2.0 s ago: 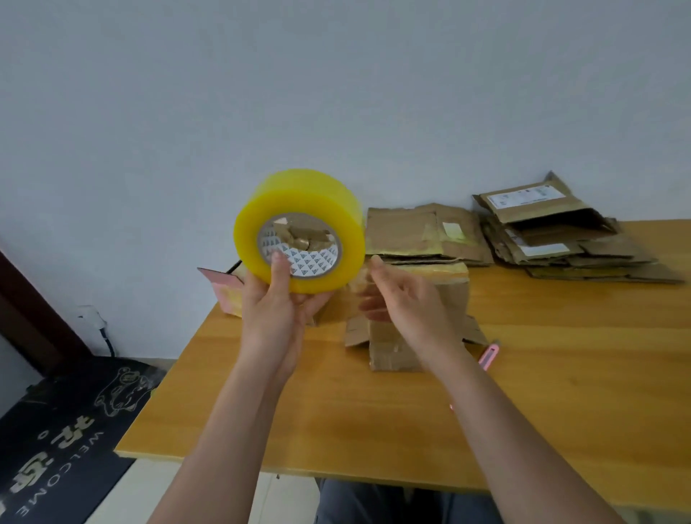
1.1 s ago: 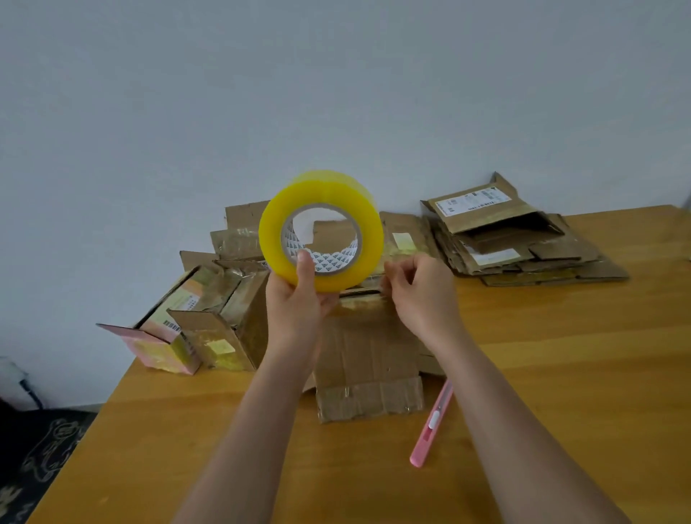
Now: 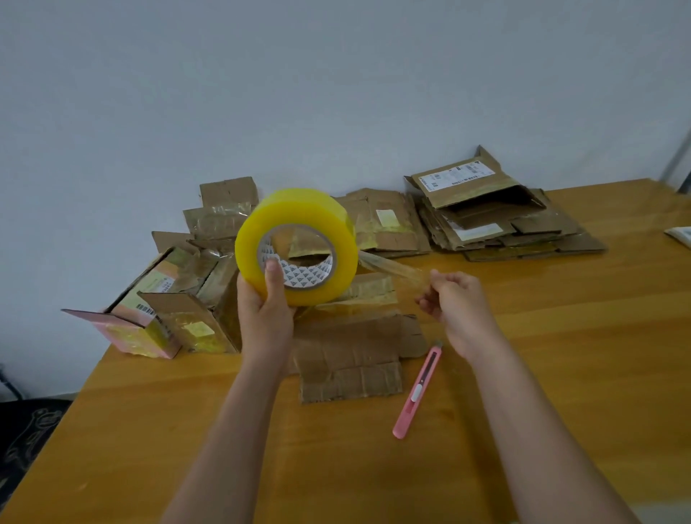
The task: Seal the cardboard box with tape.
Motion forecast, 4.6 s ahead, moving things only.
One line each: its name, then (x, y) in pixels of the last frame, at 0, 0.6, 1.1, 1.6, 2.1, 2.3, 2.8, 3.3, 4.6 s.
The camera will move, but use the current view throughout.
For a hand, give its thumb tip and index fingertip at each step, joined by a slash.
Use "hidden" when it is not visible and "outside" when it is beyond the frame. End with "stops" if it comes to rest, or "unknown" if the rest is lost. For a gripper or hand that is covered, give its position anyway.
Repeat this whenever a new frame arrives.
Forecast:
yellow packing tape roll: (296, 247) (291, 249) (292, 248) (330, 239) (318, 254) (323, 260) (325, 256) (300, 258) (268, 298)
small brown cardboard box: (348, 335) (348, 335) (348, 335) (377, 323) (374, 326) (374, 324) (371, 324) stops
left hand: (272, 250)/(274, 242) (267, 261)/(273, 249) (268, 258)/(273, 248) (305, 247)/(308, 242) (290, 254)/(291, 261) (298, 262)/(289, 257) (311, 272)/(320, 275) (281, 280)/(287, 263) (252, 321)/(242, 298)
right hand: (433, 272)/(424, 279) (398, 281)/(403, 298) (418, 280)/(400, 276) (391, 291)/(413, 261) (393, 296)/(413, 264) (393, 294)/(409, 266) (373, 310)/(389, 270) (366, 314)/(389, 268) (348, 336)/(377, 268)

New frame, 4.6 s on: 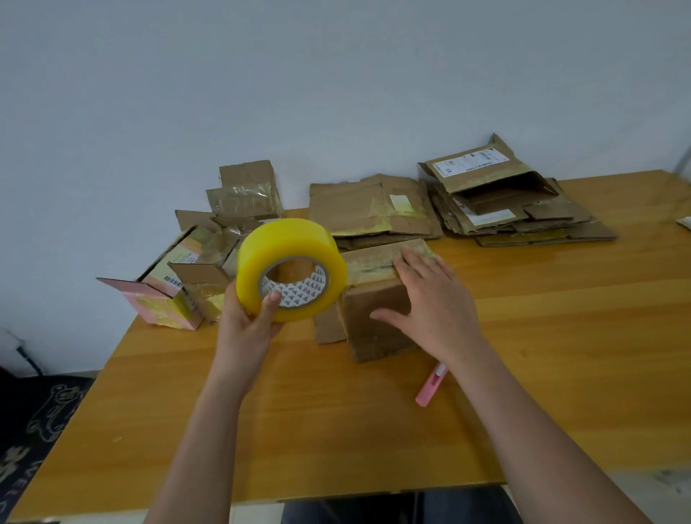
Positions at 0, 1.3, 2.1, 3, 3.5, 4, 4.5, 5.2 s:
yellow packing tape roll: (290, 270) (296, 289) (299, 325) (284, 352) (293, 358) (308, 364) stops
small brown cardboard box: (383, 297) (385, 288) (375, 285) (380, 285) (381, 278) (380, 278) (378, 273) (378, 273)
pink utility knife: (434, 381) (434, 381) (434, 381) (434, 381) (434, 381) (434, 381) (434, 381) (436, 274)
left hand: (276, 290)/(265, 270) (270, 293)/(300, 241) (268, 312)/(304, 263) (343, 292)/(316, 318) (339, 304)/(334, 305) (342, 299)/(334, 291) (348, 303)/(349, 302) (342, 301)/(336, 312)
right hand: (365, 308)/(394, 246) (339, 301)/(358, 256) (344, 305)/(352, 255) (355, 303)/(359, 253) (361, 299)/(362, 249) (365, 300)/(363, 249) (443, 310)/(432, 293) (406, 269)/(402, 267)

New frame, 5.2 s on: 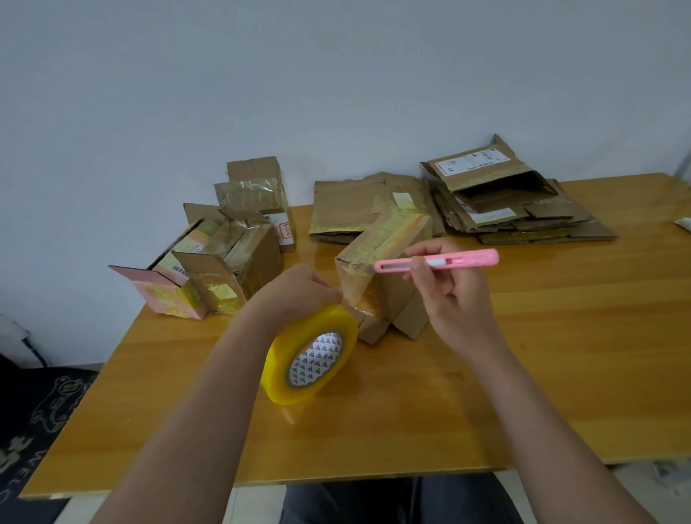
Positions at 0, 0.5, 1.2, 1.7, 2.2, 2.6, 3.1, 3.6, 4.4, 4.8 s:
yellow packing tape roll: (310, 353) (313, 356) (311, 357) (305, 356) (305, 353) (305, 355) (290, 337) (192, 363) (228, 353) (228, 353)
small brown cardboard box: (385, 268) (385, 268) (385, 268) (385, 268) (385, 268) (385, 268) (385, 268) (385, 268) (371, 264) (384, 270)
pink utility knife: (436, 261) (397, 270) (388, 261) (451, 253) (460, 346) (436, 339) stops
left hand: (345, 291)/(339, 302) (335, 286)/(340, 298) (341, 287)/(341, 296) (335, 288)/(333, 298) (335, 288)/(335, 303) (334, 288)/(340, 296) (278, 365)/(240, 298) (155, 366)/(172, 327) (302, 283)/(328, 233) (355, 285)/(364, 255)
right hand: (408, 259)/(404, 257) (376, 275)/(370, 274) (367, 271)/(360, 273) (426, 249)/(417, 248) (465, 336)/(454, 318) (333, 297)/(337, 311) (327, 290)/(328, 311) (250, 339)/(259, 359) (386, 279)/(378, 248) (392, 298)/(387, 263)

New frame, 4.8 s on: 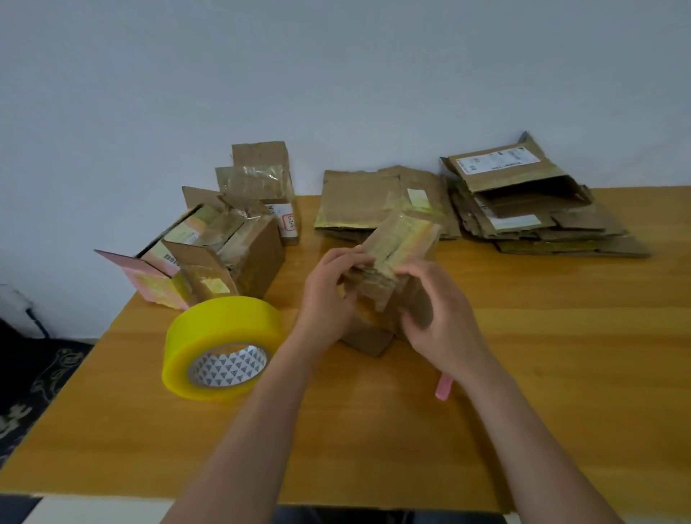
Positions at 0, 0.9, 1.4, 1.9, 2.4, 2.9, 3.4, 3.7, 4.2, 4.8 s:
small brown cardboard box: (392, 276) (392, 277) (391, 277) (386, 273) (379, 276) (390, 286) (387, 292) (387, 294) (384, 293) (389, 287)
left hand: (358, 290)/(372, 259) (354, 295)/(370, 268) (371, 286)/(371, 270) (355, 285)/(339, 242) (343, 243)/(320, 242) (357, 276)/(335, 260) (374, 265)/(338, 265) (345, 260)/(339, 265) (338, 269)/(325, 241) (337, 263)/(343, 261)
right hand: (398, 309)/(396, 271) (391, 312)/(394, 311) (392, 293)/(404, 284) (443, 238)/(455, 216) (411, 234)/(427, 229) (419, 273)/(440, 263) (389, 270)/(439, 266) (442, 257)/(438, 288) (440, 261)/(436, 248) (443, 262)/(432, 289)

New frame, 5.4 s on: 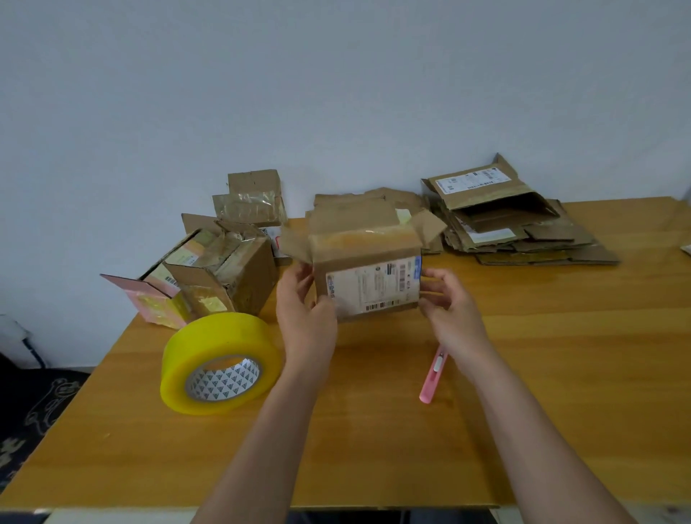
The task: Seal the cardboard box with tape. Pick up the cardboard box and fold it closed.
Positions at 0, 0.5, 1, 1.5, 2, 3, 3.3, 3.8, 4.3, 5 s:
small brown cardboard box: (365, 263) (362, 271) (321, 272) (278, 276) (270, 272) stops
cardboard box with barcode label and orange tape mark: (367, 201) (367, 201) (367, 201) (367, 201) (367, 201) (374, 201) (380, 208) (392, 255) (372, 261) (389, 295)
left hand: (326, 294)/(312, 256) (310, 288)/(328, 287) (349, 304)/(347, 306) (358, 295)/(331, 258) (372, 276)/(360, 243) (373, 270)/(365, 216) (382, 270)/(365, 225) (377, 281)/(380, 271) (339, 269)/(326, 269) (338, 274)/(308, 252)
right hand: (417, 296)/(417, 270) (393, 297)/(404, 263) (378, 272)/(374, 262) (464, 275)/(458, 264) (414, 256)/(411, 240) (405, 243)/(404, 209) (426, 226)/(427, 174) (455, 216)/(459, 184) (434, 248)/(425, 219) (436, 244)/(428, 251)

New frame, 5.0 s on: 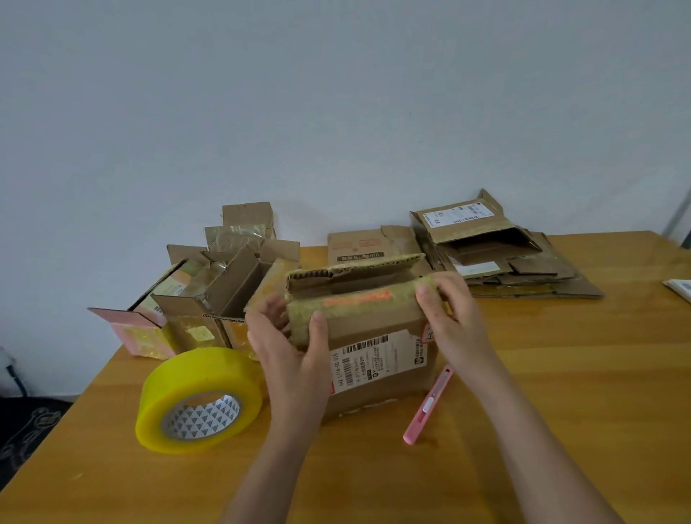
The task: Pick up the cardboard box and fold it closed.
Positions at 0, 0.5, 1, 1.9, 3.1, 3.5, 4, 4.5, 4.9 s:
cardboard box with barcode label and orange tape mark: (365, 335) (367, 337) (380, 323) (387, 316) (372, 351) (372, 351) (371, 363) (363, 366) (362, 363)
left hand: (319, 311)/(289, 289) (321, 308)/(310, 290) (335, 286)/(325, 267) (349, 277)/(337, 257) (325, 325)/(333, 315) (327, 324)/(333, 317) (325, 326)/(330, 311) (343, 341)/(326, 302) (217, 360)/(176, 318)
right hand: (415, 282)/(408, 288) (425, 284)/(404, 278) (445, 273)/(418, 264) (447, 268)/(423, 258) (418, 305)/(405, 303) (421, 301)/(404, 304) (400, 316)/(400, 301) (354, 334)/(391, 295) (312, 349)/(361, 301)

